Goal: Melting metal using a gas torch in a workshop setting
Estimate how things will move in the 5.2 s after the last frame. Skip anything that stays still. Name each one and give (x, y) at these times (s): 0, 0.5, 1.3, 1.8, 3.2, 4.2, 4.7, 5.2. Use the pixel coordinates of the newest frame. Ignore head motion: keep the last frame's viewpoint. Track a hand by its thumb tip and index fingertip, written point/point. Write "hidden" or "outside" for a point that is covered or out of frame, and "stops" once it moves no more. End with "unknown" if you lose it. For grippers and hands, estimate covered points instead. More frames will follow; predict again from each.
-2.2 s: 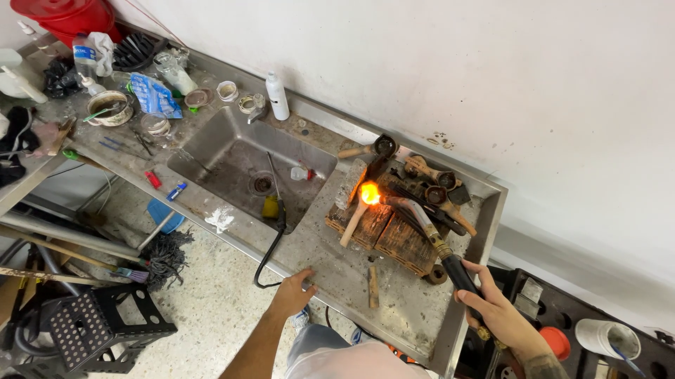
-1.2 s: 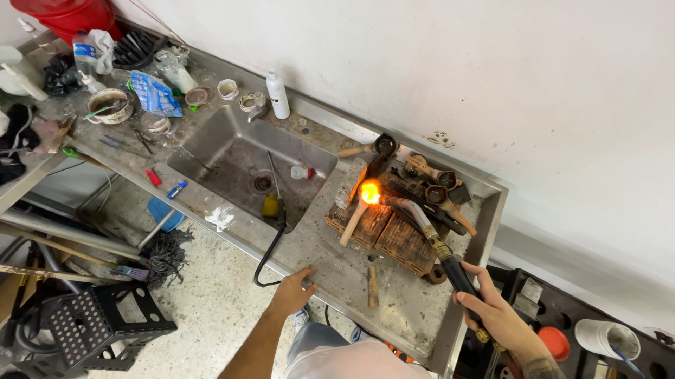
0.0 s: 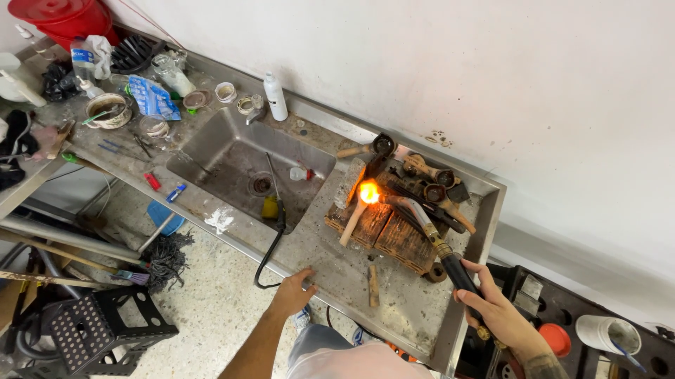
gas torch with black handle: (442, 248) (443, 249) (443, 252) (445, 251) (487, 264) (493, 261) (498, 271) (499, 275)
glowing crucible with long pale handle: (360, 207) (360, 207) (360, 207) (359, 208) (399, 203) (407, 204) (411, 211) (411, 211)
left hand: (316, 286)/(314, 271) (317, 286)/(314, 272) (338, 240)/(337, 239) (345, 232)/(354, 240) (379, 226)/(388, 237) (386, 225)/(392, 236) (391, 233)/(398, 246) (391, 233)/(398, 245)
right hand: (460, 290)/(456, 264) (460, 292)/(457, 264) (461, 295)/(458, 268) (462, 294)/(459, 267) (510, 319)/(504, 289) (510, 313)/(507, 284) (515, 322)/(511, 293) (516, 326)/(512, 298)

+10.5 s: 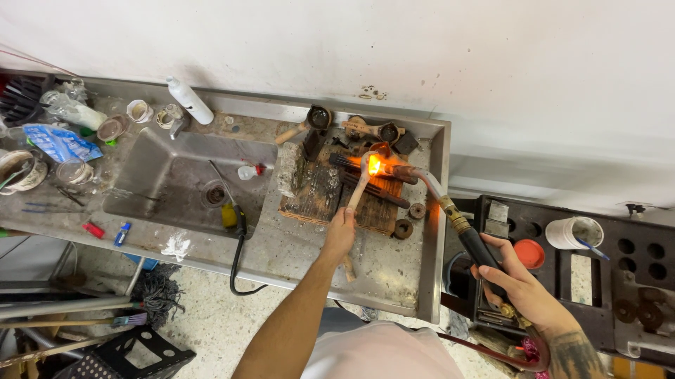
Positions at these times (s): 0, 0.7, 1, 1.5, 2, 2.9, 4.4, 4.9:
gas torch with black handle: (459, 221) (459, 224) (459, 224) (457, 222) (457, 220) (448, 218) (454, 232) (444, 237)
glowing crucible with long pale handle: (363, 180) (365, 180) (367, 179) (362, 173) (332, 180) (307, 194) stops
left hand: (349, 208)/(359, 216) (351, 208)/(356, 217) (352, 209)/(357, 217) (347, 203)/(353, 211) (321, 211)/(334, 216) (299, 223)/(313, 232) (489, 328)/(458, 351) (483, 332)/(455, 356)
right hand: (483, 268)/(475, 238) (483, 270)/(475, 240) (484, 270)/(476, 241) (482, 268)/(474, 240) (482, 268)/(475, 237) (471, 267)/(466, 235) (472, 281)/(472, 252) (466, 279)/(461, 254)

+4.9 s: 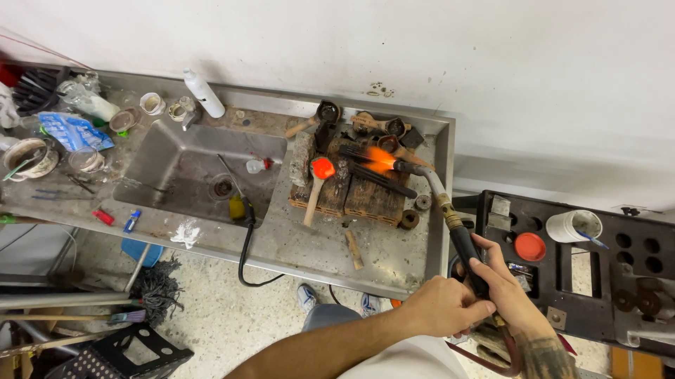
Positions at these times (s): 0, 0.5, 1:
left hand: (491, 306)/(465, 330) (489, 316)/(462, 313) (484, 305)/(462, 331)

